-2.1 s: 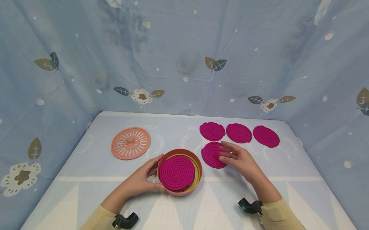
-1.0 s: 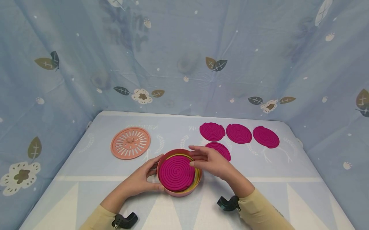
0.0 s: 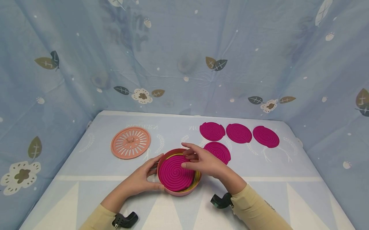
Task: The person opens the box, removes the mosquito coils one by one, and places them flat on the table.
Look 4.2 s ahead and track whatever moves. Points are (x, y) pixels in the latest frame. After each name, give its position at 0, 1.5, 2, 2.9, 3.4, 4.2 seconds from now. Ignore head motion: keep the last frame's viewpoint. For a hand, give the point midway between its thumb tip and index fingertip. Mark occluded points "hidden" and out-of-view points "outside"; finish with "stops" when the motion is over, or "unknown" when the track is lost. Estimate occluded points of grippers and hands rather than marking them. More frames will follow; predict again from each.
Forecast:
magenta spiral mosquito coil: (176, 173) (178, 174) (178, 174) (177, 173) (178, 172) (193, 163)
right hand: (180, 155) (190, 159) (189, 165) (183, 165) (186, 164) (203, 156)

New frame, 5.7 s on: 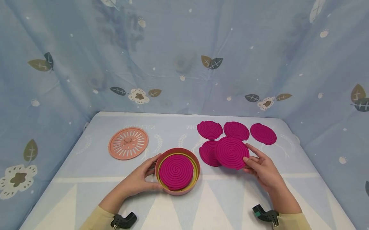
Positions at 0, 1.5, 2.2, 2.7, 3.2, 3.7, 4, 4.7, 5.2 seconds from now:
magenta spiral mosquito coil: (232, 153) (249, 155) stops
right hand: (244, 152) (261, 155) (263, 157) (271, 160) (271, 160) (271, 160) (269, 158) (243, 148) (225, 146)

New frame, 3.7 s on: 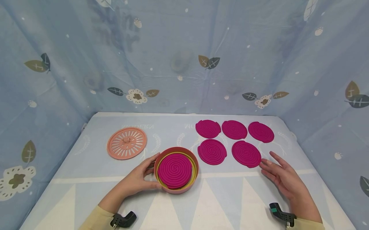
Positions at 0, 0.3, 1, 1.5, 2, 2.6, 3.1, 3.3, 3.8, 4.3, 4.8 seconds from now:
right hand: (268, 158) (266, 156) (240, 147) (223, 144) (206, 145) (192, 148) (182, 152) (178, 154) (172, 157) (174, 157) (177, 151)

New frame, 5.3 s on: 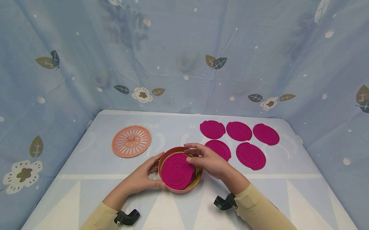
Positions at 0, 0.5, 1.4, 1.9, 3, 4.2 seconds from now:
magenta spiral mosquito coil: (178, 171) (178, 171) (178, 171) (178, 171) (181, 168) (211, 155)
right hand: (183, 153) (185, 158) (185, 163) (184, 163) (189, 158) (221, 149)

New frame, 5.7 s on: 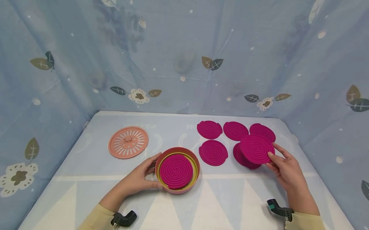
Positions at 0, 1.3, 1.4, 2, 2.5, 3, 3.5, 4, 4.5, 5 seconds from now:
magenta spiral mosquito coil: (257, 149) (276, 154) (276, 154) (277, 155) stops
right hand: (270, 149) (289, 155) (289, 155) (290, 157) (292, 159) (299, 162) (301, 163) stops

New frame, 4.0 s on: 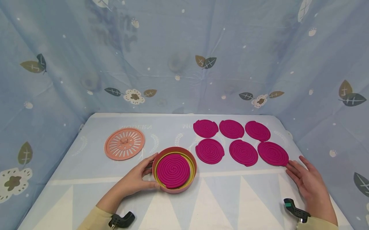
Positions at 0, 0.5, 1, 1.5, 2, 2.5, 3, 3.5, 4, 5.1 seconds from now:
right hand: (297, 158) (298, 158) (297, 157) (268, 148) (237, 142) (209, 143) (187, 148) (176, 153) (169, 157) (171, 155)

